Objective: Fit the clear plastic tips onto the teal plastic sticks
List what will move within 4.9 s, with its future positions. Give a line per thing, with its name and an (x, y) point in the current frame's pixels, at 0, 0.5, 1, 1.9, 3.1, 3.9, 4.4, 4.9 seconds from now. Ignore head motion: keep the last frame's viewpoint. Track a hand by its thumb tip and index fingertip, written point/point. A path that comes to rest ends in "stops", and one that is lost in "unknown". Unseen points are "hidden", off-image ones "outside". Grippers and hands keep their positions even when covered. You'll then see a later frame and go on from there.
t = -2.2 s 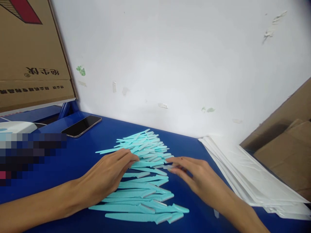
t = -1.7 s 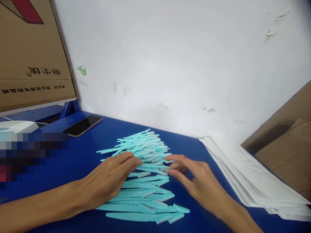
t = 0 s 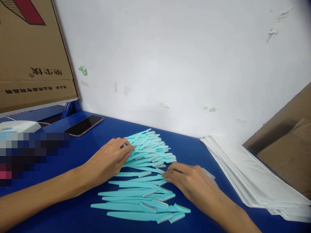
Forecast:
teal plastic stick: (138, 181) (140, 180) (139, 179) (137, 176) (137, 170) (136, 176) (132, 143) hidden
clear plastic tip: hidden hidden hidden (189, 166) (162, 175) (155, 178) hidden hidden
left hand: (130, 152)/(134, 151) (137, 180)/(139, 183) (138, 192)/(138, 191) (139, 178)/(140, 180) (136, 173)/(145, 172) (138, 179)/(147, 179) (125, 146)/(136, 139) (131, 149)/(135, 142)
right hand: (169, 178)/(165, 181) (165, 181)/(162, 182) (185, 162)/(180, 162) (189, 163)/(191, 167) (164, 176)/(161, 177) (159, 181)/(157, 179) (183, 155)/(178, 150) (192, 159)/(189, 159)

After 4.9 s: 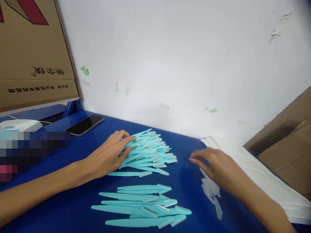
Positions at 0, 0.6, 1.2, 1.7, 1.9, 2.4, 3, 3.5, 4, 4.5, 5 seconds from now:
teal plastic stick: (143, 187) (143, 187) (142, 182) (139, 169) (139, 172) (139, 167) (139, 164) (140, 172) (135, 144) hidden hidden
clear plastic tip: hidden (200, 182) (183, 163) (177, 161) (177, 164) (177, 162) (169, 167) (163, 174) hidden hidden hidden
teal plastic stick: hidden hidden hidden hidden hidden hidden hidden hidden (145, 188) (145, 188) (138, 185)
clear plastic tip: hidden hidden (196, 183) (196, 183) (196, 183) (196, 183) (196, 183) (196, 183) (196, 183) (194, 181) (176, 168)
left hand: (133, 149)/(137, 142) (139, 189)/(141, 187) (138, 182)/(138, 186) (135, 170)/(137, 173) (140, 174)/(140, 175) (134, 170)/(136, 174) (136, 166)/(139, 168) (139, 174)/(141, 178) (131, 148)/(134, 148) (139, 188)/(142, 186) (139, 185)/(140, 188)
right hand: (193, 159)/(191, 160) (201, 184)/(198, 180) (183, 166)/(179, 161) (178, 165)/(174, 160) (176, 166)/(177, 163) (173, 163)/(181, 164) (168, 167)/(177, 170) (160, 175)/(168, 181) (183, 160)/(179, 163) (194, 182)/(193, 181) (178, 167)/(176, 169)

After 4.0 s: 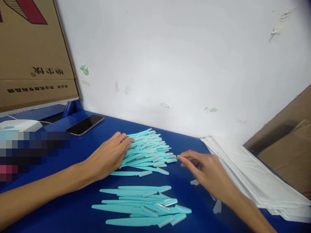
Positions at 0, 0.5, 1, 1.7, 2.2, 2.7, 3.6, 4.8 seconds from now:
teal plastic stick: (143, 188) (143, 188) (136, 184) (138, 166) (138, 171) (137, 156) hidden hidden
clear plastic tip: (195, 183) (193, 180) (175, 167) (165, 167) (156, 173) (156, 155) hidden hidden
teal plastic stick: hidden hidden hidden (144, 186) (144, 186) (144, 186) (144, 182) (144, 166)
clear plastic tip: hidden hidden hidden hidden hidden hidden (203, 170) (169, 163)
left hand: (130, 147)/(133, 147) (137, 186)/(141, 184) (138, 184)/(138, 187) (124, 173)/(147, 165) (125, 171)/(149, 169) (118, 160)/(145, 152) (137, 181)/(143, 184) (129, 168)/(147, 164)
right hand: (181, 158)/(178, 162) (193, 180)/(192, 179) (176, 166)/(175, 168) (173, 171)/(165, 168) (166, 176)/(157, 174) (168, 168)/(161, 157) (201, 167)/(201, 170) (171, 163)/(169, 164)

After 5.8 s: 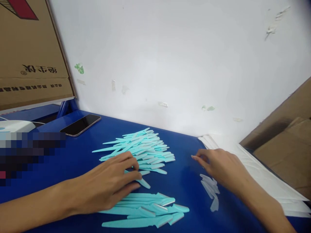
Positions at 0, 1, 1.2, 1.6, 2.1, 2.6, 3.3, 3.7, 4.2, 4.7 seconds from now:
teal plastic stick: (142, 195) (142, 186) (141, 181) (139, 169) (139, 170) (139, 167) (135, 147) hidden hidden hidden
clear plastic tip: hidden (176, 155) (173, 154) (174, 163) (171, 165) (166, 168) hidden hidden hidden hidden
left hand: (135, 182)/(142, 181) (137, 185)/(137, 189) (135, 179)/(135, 185) (128, 168)/(138, 170) (134, 173)/(138, 175) (134, 171)/(138, 175) (118, 152)/(135, 145) (134, 167)/(142, 163) (137, 204)/(140, 200) (135, 203)/(138, 203)
right hand: (196, 157)/(199, 161) (183, 159)/(173, 154) (181, 162)/(169, 154) (176, 163)/(175, 163) (177, 167)/(173, 166) (173, 170)/(166, 167) (180, 161)/(173, 157) (191, 159)/(190, 160) (201, 188)/(200, 188) (214, 198)/(206, 191)

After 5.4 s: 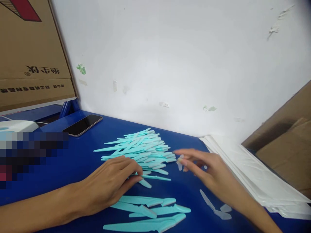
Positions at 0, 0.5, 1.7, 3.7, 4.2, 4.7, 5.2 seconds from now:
teal plastic stick: (142, 176) (139, 168) (137, 175) hidden hidden hidden hidden
clear plastic tip: (180, 163) (170, 166) (158, 175) hidden hidden hidden hidden
teal plastic stick: (138, 201) (138, 201) (138, 201) (136, 188) (139, 175) (139, 174) (140, 176)
clear plastic tip: (204, 163) (204, 163) (204, 163) (188, 157) (169, 164) (165, 173) (156, 177)
left hand: (138, 178)/(140, 178) (135, 169)/(135, 171) (136, 176)/(138, 180) (138, 189)/(138, 192) (127, 176)/(142, 179) (129, 172)/(143, 173) (132, 176)/(147, 177)
right hand: (182, 160)/(175, 151) (173, 165)/(171, 167) (160, 178)/(159, 179) (193, 159)/(195, 162) (174, 166)/(169, 165) (169, 175)/(163, 174) (159, 182)/(153, 179)

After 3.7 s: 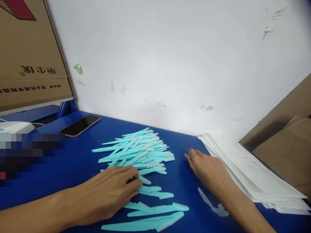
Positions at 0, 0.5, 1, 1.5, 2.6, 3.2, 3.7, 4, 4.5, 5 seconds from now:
teal plastic stick: (136, 188) (139, 175) (139, 174) (140, 176) hidden hidden hidden hidden hidden hidden
clear plastic tip: (187, 157) (168, 164) (165, 173) (156, 177) hidden hidden hidden hidden hidden hidden
teal plastic stick: (146, 193) (146, 193) (146, 193) (146, 193) (146, 191) (144, 188) (145, 170) (145, 169) (142, 170) (138, 158)
clear plastic tip: (204, 197) hidden hidden hidden (205, 196) (183, 166) (174, 163) (172, 167) (164, 172) hidden
left hand: (139, 189)/(138, 192) (127, 176)/(142, 179) (129, 172)/(143, 173) (132, 176)/(147, 177) (137, 189)/(141, 190) (134, 185)/(137, 192) (135, 173)/(141, 175) (135, 169)/(140, 169) (135, 170)/(141, 170) (130, 164)/(143, 160)
right hand: (192, 158)/(194, 161) (174, 166)/(169, 164) (169, 175)/(163, 174) (159, 181)/(153, 179) (209, 198)/(205, 195) (181, 163)/(175, 158) (177, 160)/(179, 165) (176, 163)/(179, 170) (166, 172)/(171, 180) (182, 154)/(181, 155)

